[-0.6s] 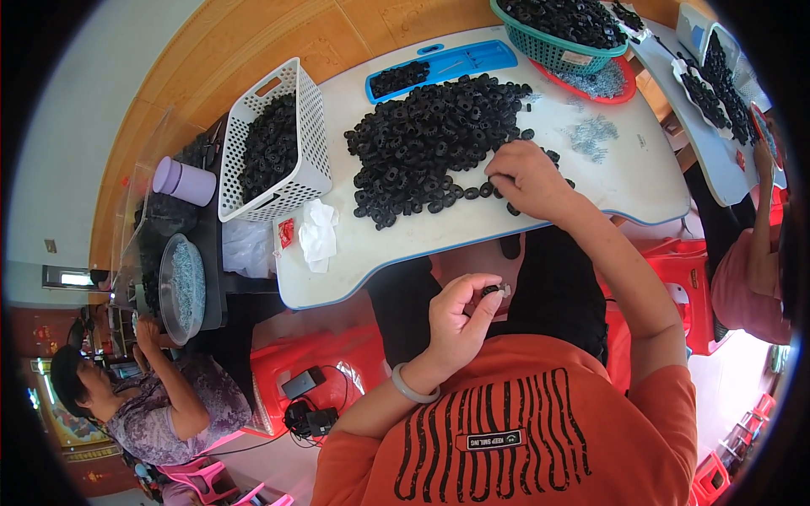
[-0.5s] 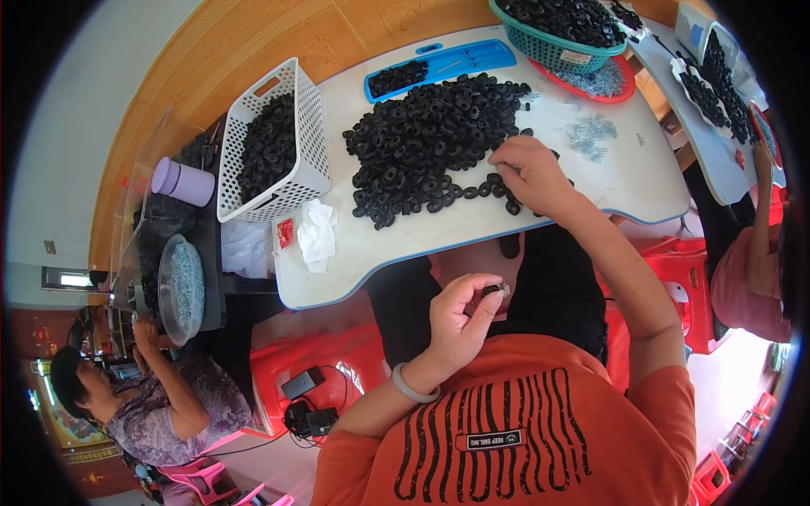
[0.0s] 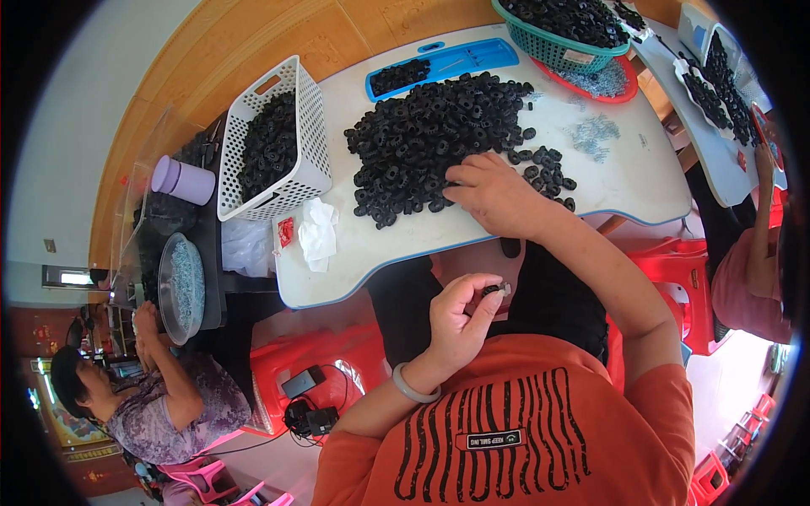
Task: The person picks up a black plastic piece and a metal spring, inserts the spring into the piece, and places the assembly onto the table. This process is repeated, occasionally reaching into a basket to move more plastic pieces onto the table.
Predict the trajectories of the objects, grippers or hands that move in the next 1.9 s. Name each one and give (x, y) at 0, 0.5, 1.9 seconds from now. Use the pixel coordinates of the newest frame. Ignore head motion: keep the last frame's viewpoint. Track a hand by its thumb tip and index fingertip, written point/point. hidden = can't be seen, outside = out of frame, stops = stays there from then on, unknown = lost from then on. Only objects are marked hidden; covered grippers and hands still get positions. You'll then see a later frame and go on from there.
black plastic ring piece: (492, 291) (487, 293) (494, 357)
small bunch of black plastic pieces: (452, 191) (475, 201) (467, 221)
left hand: (493, 306)/(493, 290) (487, 308)/(487, 292) (494, 370)/(493, 350)
right hand: (467, 215)/(452, 207) (482, 204)/(474, 201) (589, 185)/(590, 182)

